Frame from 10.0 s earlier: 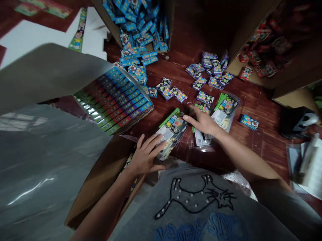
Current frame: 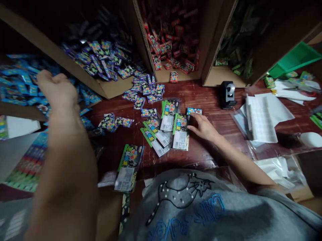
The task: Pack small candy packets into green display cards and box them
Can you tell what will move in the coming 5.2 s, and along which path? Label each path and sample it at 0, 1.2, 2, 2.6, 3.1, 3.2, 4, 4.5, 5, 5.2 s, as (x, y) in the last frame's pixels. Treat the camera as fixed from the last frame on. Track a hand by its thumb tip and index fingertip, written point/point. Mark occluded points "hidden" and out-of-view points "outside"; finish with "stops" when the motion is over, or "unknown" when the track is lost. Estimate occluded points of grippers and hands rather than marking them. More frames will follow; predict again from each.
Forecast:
green display card pack: (181, 131) (180, 158) (178, 151) (184, 152) (179, 150) (178, 151) (177, 151) (178, 152) (174, 148) (176, 151)
purple candy packet: hidden hidden (176, 137) (186, 139) (180, 137) (178, 139) (176, 138) (179, 139) (177, 134) (178, 136)
right hand: (188, 126)/(189, 114) (177, 153)/(178, 135) (182, 139)/(179, 138) (193, 136)/(191, 140) (187, 145)/(179, 141) (185, 146)/(180, 143) (182, 144)/(181, 141) (184, 136)/(186, 141) (182, 131)/(179, 131) (181, 136)/(178, 135)

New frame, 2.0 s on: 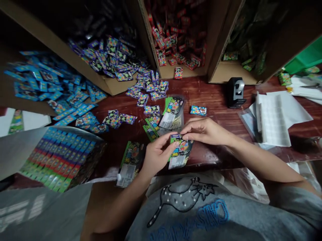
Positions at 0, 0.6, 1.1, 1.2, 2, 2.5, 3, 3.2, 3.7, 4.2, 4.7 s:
green display card pack: (180, 151) (185, 152) (180, 150) (179, 152) (178, 151) (179, 152) (175, 148) (177, 151) (169, 152) (171, 155) (177, 151)
purple candy packet: (178, 137) (187, 140) (181, 138) (179, 140) (178, 138) (182, 139) (180, 134) (181, 136) hidden hidden hidden
left hand: (177, 143)/(177, 134) (185, 145)/(185, 136) (179, 144)/(179, 136) (178, 146)/(179, 137) (177, 144)/(178, 136) (178, 145)/(178, 137) (176, 140)/(177, 133) (176, 141)/(177, 133) (170, 131)/(170, 129) (174, 136)/(174, 132) (187, 142)/(187, 132)
right hand: (183, 139)/(181, 137) (196, 136)/(194, 140) (188, 146)/(181, 140) (187, 147)/(181, 142) (184, 144)/(183, 141) (187, 135)/(188, 140) (184, 130)/(181, 130) (183, 136)/(180, 134) (178, 128)/(180, 128) (168, 149)/(167, 130) (195, 143)/(189, 142)

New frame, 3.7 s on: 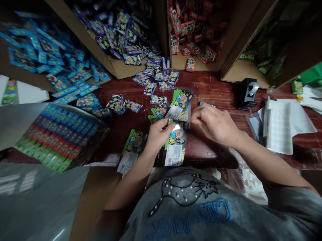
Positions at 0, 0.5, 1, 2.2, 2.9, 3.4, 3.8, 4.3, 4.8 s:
green display card pack: (176, 145) (178, 149) (183, 145) (199, 141) (197, 144) (206, 155) (217, 139) (218, 138) (216, 143)
left hand: (178, 124)/(177, 122) (182, 130)/(182, 126) (195, 138)/(194, 127) (192, 147)/(200, 129) (189, 150)/(199, 133) (193, 157)/(209, 146) (202, 143)/(223, 129) (204, 141)/(216, 125) (206, 148)/(220, 132)
right hand: (190, 122)/(191, 122) (177, 142)/(177, 123) (203, 139)/(196, 138) (214, 141)/(210, 139) (214, 148)/(208, 148) (223, 164)/(213, 171) (234, 149)/(219, 157) (245, 148)/(230, 145) (222, 144)/(219, 142)

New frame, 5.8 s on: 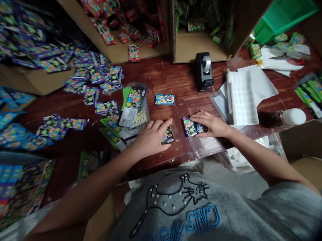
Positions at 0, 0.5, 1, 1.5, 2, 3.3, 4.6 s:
green display card pack: (164, 136) (162, 137) (152, 147) (148, 155) (145, 155) (136, 163) (133, 172)
purple candy packet: (189, 127) (180, 131) (173, 138) (169, 136) (147, 134) hidden hidden
blue candy packet: (201, 127) (191, 135) (187, 139) (182, 130) (166, 119) (138, 140) hidden
left hand: (168, 144)/(170, 122) (169, 145)/(170, 123) (167, 145)/(165, 127) (160, 138)/(163, 130) (143, 141)/(144, 128) (134, 152)/(122, 144) (123, 152)/(126, 151)
right hand: (197, 137)/(190, 118) (184, 142)/(179, 125) (183, 148)/(173, 132) (180, 137)/(161, 131) (169, 121)/(171, 105) (140, 148)/(136, 140) (130, 152)/(138, 151)

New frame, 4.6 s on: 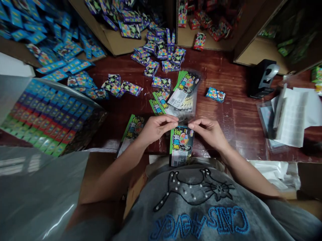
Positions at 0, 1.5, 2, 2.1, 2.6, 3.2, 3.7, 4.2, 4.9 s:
display box with white lid: (53, 117) (53, 117) (53, 117) (53, 117) (53, 117) (54, 117) (83, 136) (108, 152) (119, 141)
green display card pack: (132, 133) (132, 133) (132, 146) (126, 148) (116, 148) (108, 151) (72, 152) (28, 155) (54, 139)
green display card pack: (182, 145) (170, 144) (123, 138) (120, 144) (110, 145) (99, 147) (53, 144) (6, 149) (33, 137)
left hand: (178, 124)/(176, 125) (160, 133)/(162, 127) (126, 161)/(123, 149) (116, 163)/(115, 150) (122, 153)/(108, 151) (23, 144)/(17, 129) unknown
right hand: (189, 126)/(189, 128) (172, 126)/(169, 126) (135, 142)/(122, 124) (137, 141)/(118, 124) (124, 141)/(98, 125) (116, 137)/(97, 136) (94, 135)/(47, 118) (36, 144)/(38, 137) (41, 131)/(43, 125)

